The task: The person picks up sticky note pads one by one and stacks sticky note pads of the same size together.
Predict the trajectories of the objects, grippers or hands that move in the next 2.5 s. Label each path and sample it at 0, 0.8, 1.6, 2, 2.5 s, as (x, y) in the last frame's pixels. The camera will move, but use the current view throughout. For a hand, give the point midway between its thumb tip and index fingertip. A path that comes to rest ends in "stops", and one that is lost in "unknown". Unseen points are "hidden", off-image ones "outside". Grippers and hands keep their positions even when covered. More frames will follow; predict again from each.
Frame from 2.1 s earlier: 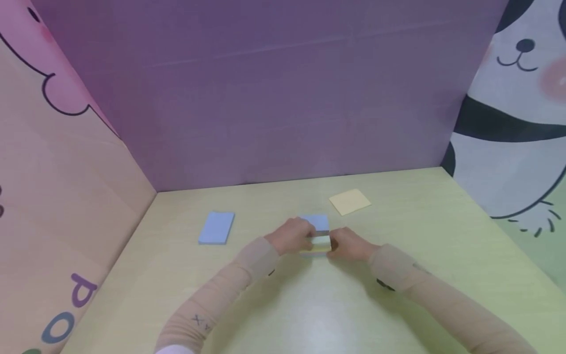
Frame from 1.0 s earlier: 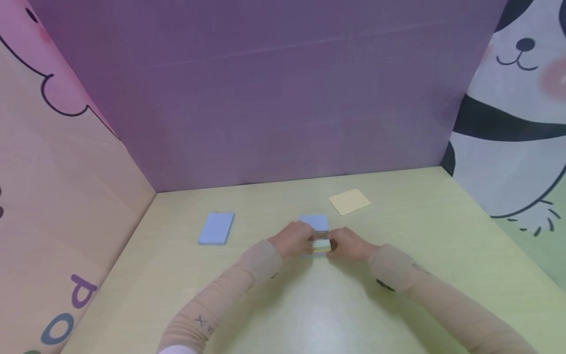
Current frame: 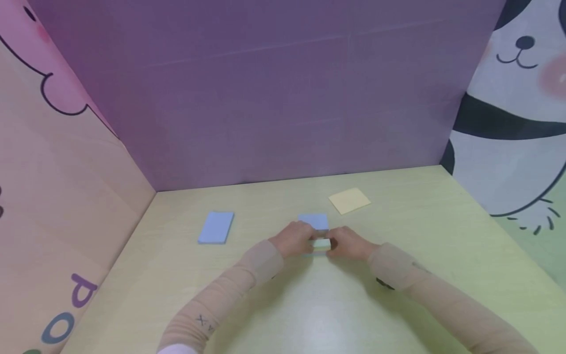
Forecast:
left hand: (318, 245) (318, 242) (318, 241) (323, 255) (328, 261)
right hand: (325, 246) (326, 248) (358, 215) (361, 197) (360, 204)

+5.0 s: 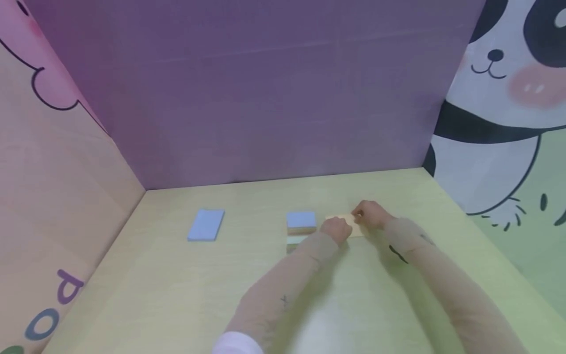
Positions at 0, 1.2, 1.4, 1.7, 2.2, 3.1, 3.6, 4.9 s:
left hand: (343, 234) (342, 235) (344, 235) (339, 220) (232, 205) (204, 238) (209, 236) (207, 232)
right hand: (355, 216) (360, 230) stops

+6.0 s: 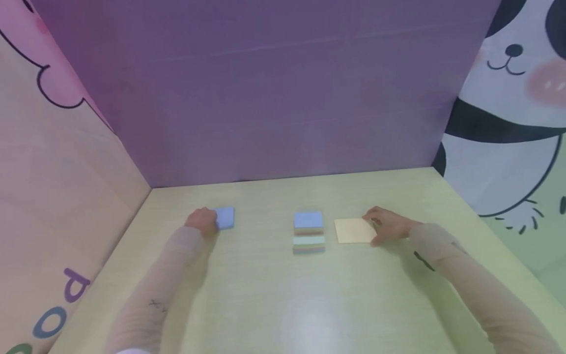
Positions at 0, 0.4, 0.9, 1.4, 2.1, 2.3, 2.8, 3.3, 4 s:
left hand: (214, 224) (205, 218) (207, 221) (208, 221) (211, 223) (215, 222) (220, 220) stops

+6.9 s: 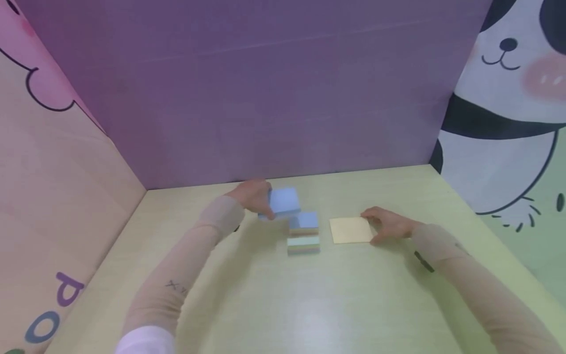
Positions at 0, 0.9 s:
large blue sticky note pad: (279, 202) (314, 205)
left hand: (272, 206) (304, 210)

